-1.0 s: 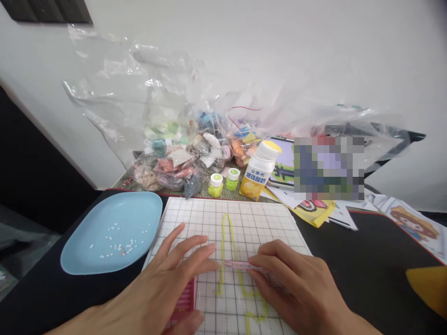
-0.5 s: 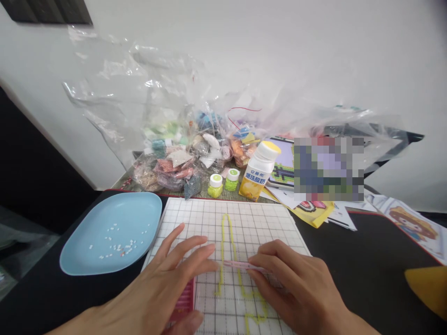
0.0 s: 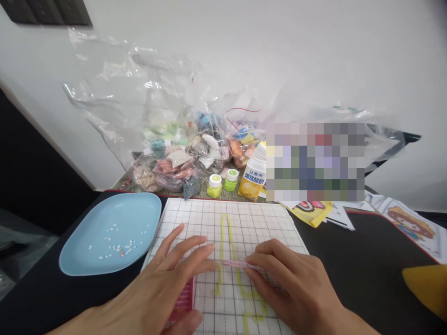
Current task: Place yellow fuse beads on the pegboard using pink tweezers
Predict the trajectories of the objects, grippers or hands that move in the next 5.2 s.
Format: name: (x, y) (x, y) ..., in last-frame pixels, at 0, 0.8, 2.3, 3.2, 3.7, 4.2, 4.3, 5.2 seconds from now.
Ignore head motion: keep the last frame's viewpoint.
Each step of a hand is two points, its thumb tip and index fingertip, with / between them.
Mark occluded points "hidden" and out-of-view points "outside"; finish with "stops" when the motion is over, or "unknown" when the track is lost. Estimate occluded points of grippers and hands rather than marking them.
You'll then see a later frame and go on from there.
pink tweezers: (249, 266) (249, 264) (267, 265) stops
left hand: (193, 312)/(212, 256) (196, 311)/(215, 258) (192, 308)/(209, 256) (195, 311)/(208, 255) (195, 311)/(209, 256) (194, 311)/(216, 262) stops
right hand: (250, 267)/(247, 266) (253, 265)/(247, 261) (262, 263)/(267, 266) stops

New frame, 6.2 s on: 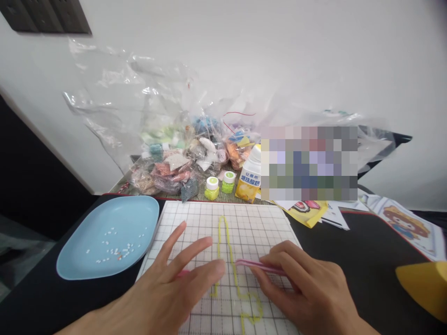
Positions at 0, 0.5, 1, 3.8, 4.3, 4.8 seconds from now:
pink tweezers: (263, 266) (263, 267) (266, 266) (279, 245) (275, 281) (271, 284)
left hand: (199, 333)/(228, 273) outside/(249, 275) outside/(248, 277) outside (189, 277)/(208, 273) (199, 311)/(211, 273)
right hand: (261, 262)/(264, 267) (260, 264)/(263, 268) (260, 263)/(264, 266) (274, 250)/(275, 257) (272, 286)/(274, 287) (272, 287)/(268, 290)

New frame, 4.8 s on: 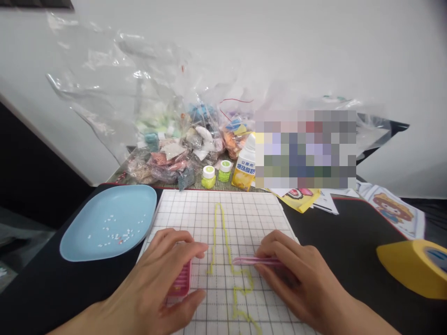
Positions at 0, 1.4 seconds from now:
pink tweezers: (261, 262) (242, 263)
right hand: (261, 264)/(258, 267) (246, 265)/(237, 263)

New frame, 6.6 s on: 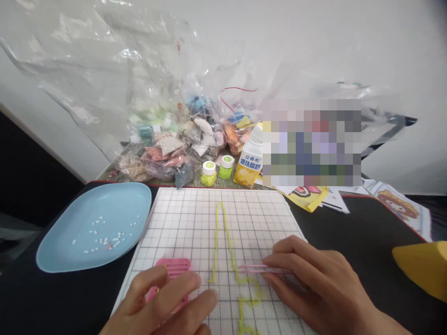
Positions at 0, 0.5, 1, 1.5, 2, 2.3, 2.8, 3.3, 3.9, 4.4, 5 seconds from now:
pink tweezers: (268, 269) (268, 269) (268, 272) (272, 267) (263, 270) (262, 274) (242, 275) (243, 275) (267, 259) stops
small pink ridged bead tray: (170, 281) (170, 281) (170, 281) (170, 281) (169, 281) (169, 280) (171, 271) (169, 268) (163, 261) (161, 254) (168, 254)
right hand: (269, 269)/(265, 266) (268, 268)/(265, 265) (270, 271)/(268, 268) (271, 265)/(272, 265) (269, 275)/(258, 269) (268, 278)/(256, 272) (255, 279)/(236, 272) (258, 281)/(238, 273) (273, 263)/(263, 259) (273, 261)/(266, 258) (270, 259)/(265, 259)

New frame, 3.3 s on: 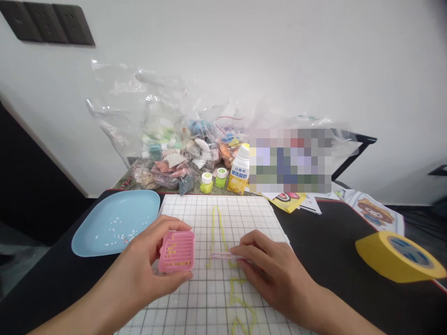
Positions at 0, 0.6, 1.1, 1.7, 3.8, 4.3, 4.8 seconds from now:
pink tweezers: (233, 256) (250, 241) (252, 241) (253, 241) hidden hidden (285, 179)
small pink ridged bead tray: (177, 252) (173, 244) (172, 239) (176, 241) (166, 254) (163, 255) (161, 256)
left hand: (188, 264)/(190, 235) (194, 258)/(190, 227) (186, 247)/(188, 220) (173, 222)/(186, 208) (162, 221)/(186, 239) (166, 225)/(183, 238) (168, 224)/(181, 240)
right hand: (244, 260)/(229, 255) (254, 244)/(247, 241) stops

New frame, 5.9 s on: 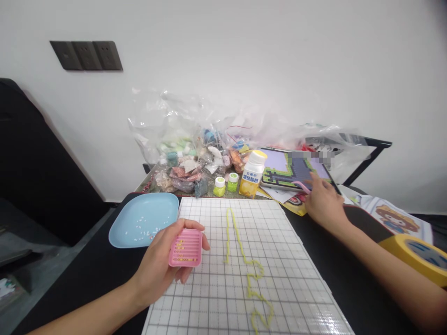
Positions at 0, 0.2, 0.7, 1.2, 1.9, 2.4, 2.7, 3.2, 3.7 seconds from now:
pink tweezers: (303, 187) (291, 187) (300, 188) (303, 189) (308, 190) (243, 250) (231, 259) (226, 261) (251, 239)
small pink ridged bead tray: (186, 248) (186, 248) (186, 249) (185, 250) (187, 254) (197, 264) (202, 269) (203, 272) (198, 260)
left hand: (194, 219)/(203, 234) (193, 218)/(203, 234) (188, 218)/(202, 236) (187, 220)/(202, 237) (186, 219)/(204, 238) (191, 225)/(215, 248) (196, 228)/(220, 252) (198, 229)/(222, 254) (194, 224)/(214, 241)
right hand: (297, 190)/(302, 176) (286, 190)/(290, 178) (306, 192)/(304, 176) unknown

